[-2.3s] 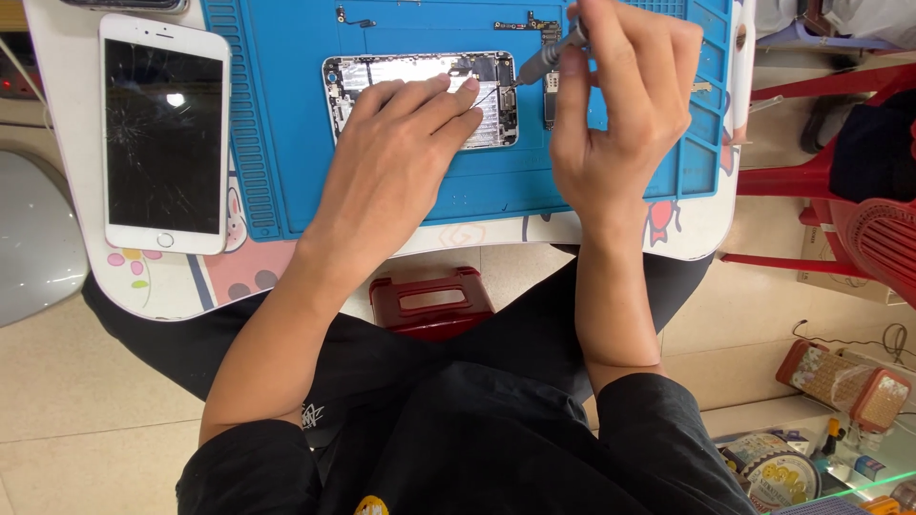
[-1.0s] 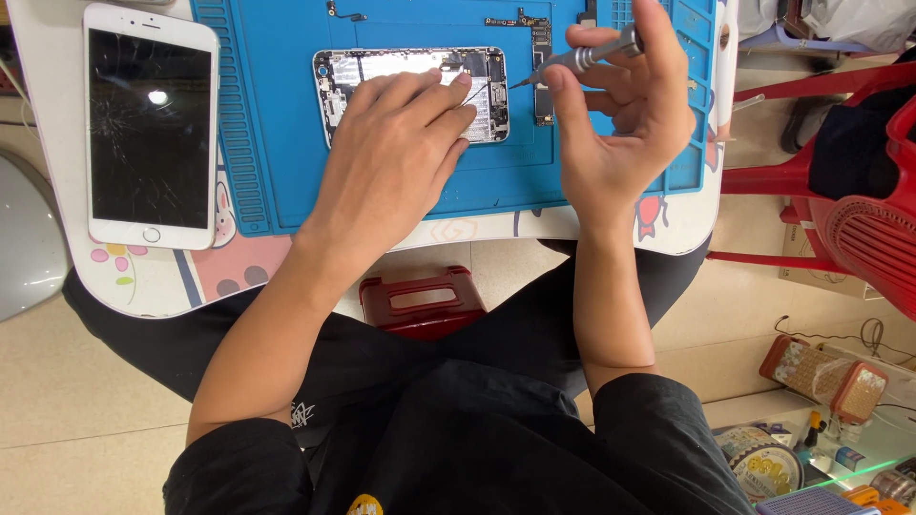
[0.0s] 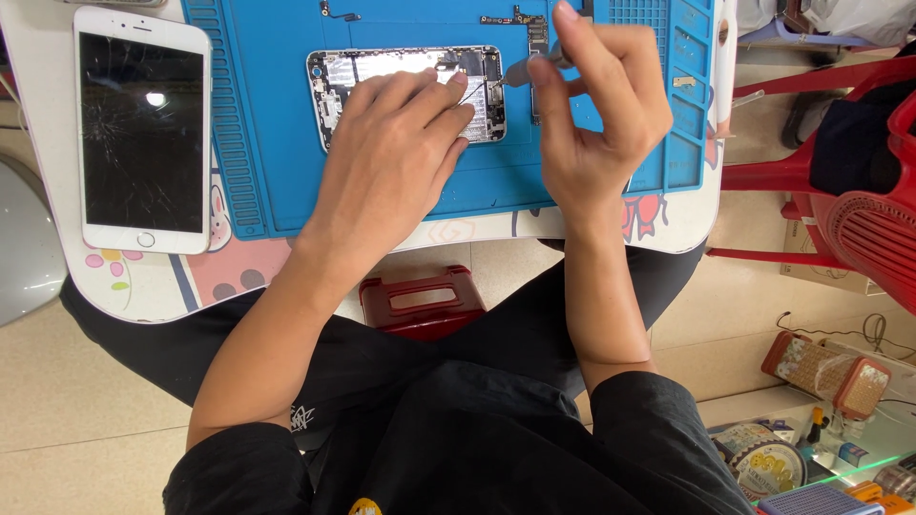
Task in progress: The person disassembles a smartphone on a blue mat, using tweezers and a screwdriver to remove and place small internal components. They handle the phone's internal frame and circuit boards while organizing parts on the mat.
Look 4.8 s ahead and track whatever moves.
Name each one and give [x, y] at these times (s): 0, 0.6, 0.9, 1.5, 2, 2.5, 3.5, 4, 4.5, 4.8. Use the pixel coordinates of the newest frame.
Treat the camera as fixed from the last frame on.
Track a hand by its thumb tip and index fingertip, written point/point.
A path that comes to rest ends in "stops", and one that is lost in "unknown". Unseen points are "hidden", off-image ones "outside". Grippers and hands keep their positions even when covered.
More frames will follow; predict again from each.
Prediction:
silver precision screwdriver: [541, 61] [529, 65] [538, 57] [573, 72] [526, 140] [518, 139] [518, 135] [541, 136] [555, 132] [553, 131]
left hand: [461, 135]/[468, 109] [459, 135]/[469, 108] [460, 135]/[469, 109] [459, 139]/[470, 113] [454, 149]/[469, 108] [456, 152]/[467, 111] [458, 177]/[464, 120] [460, 171]/[465, 124] [476, 189]/[464, 116] [476, 177]/[465, 109]
right hand: [542, 53]/[563, 19] [541, 51]/[548, 18] [527, 59]/[561, 9] [561, 75]/[644, 18] [517, 141]/[572, 81] [505, 142]/[557, 84] [501, 139]/[554, 81] [537, 130]/[600, 80] [558, 126]/[623, 81] [556, 128]/[620, 82]

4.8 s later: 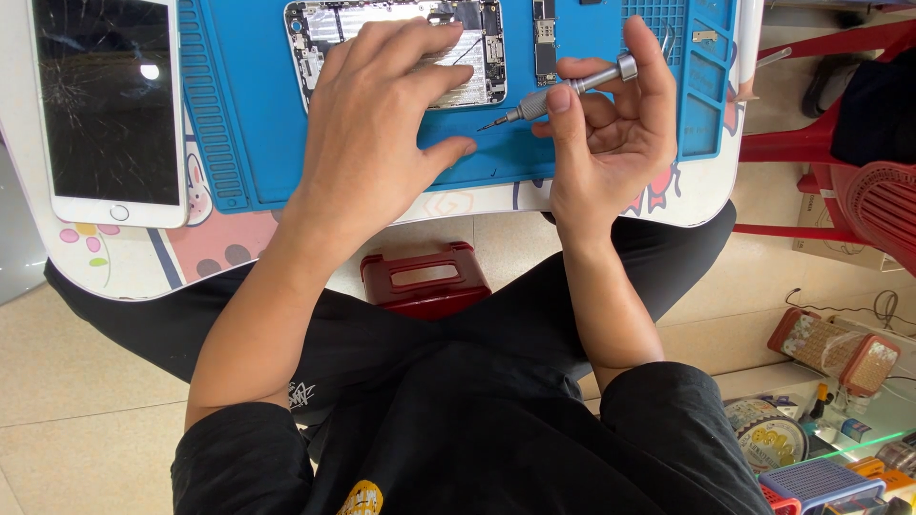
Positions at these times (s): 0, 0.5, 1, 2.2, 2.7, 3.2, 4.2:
left hand: [475, 146]/[463, 70] [470, 161]/[463, 78] [464, 144]/[464, 72] [466, 134]/[461, 63] [467, 142]/[464, 90] [472, 131]/[463, 77] [465, 121]/[463, 82]

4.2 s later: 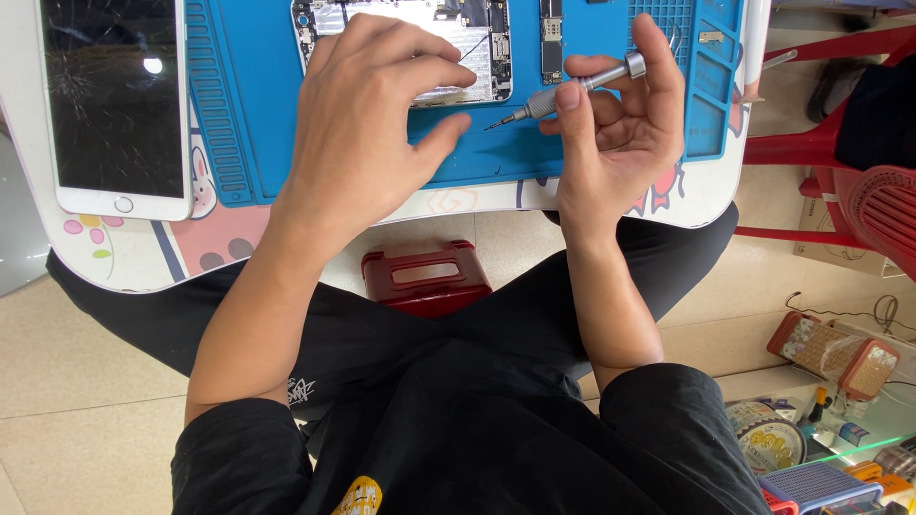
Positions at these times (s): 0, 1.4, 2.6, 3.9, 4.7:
left hand: [470, 119]/[468, 79] [470, 137]/[476, 107] [457, 134]/[455, 139] [467, 132]/[455, 136] [457, 133]/[439, 151]

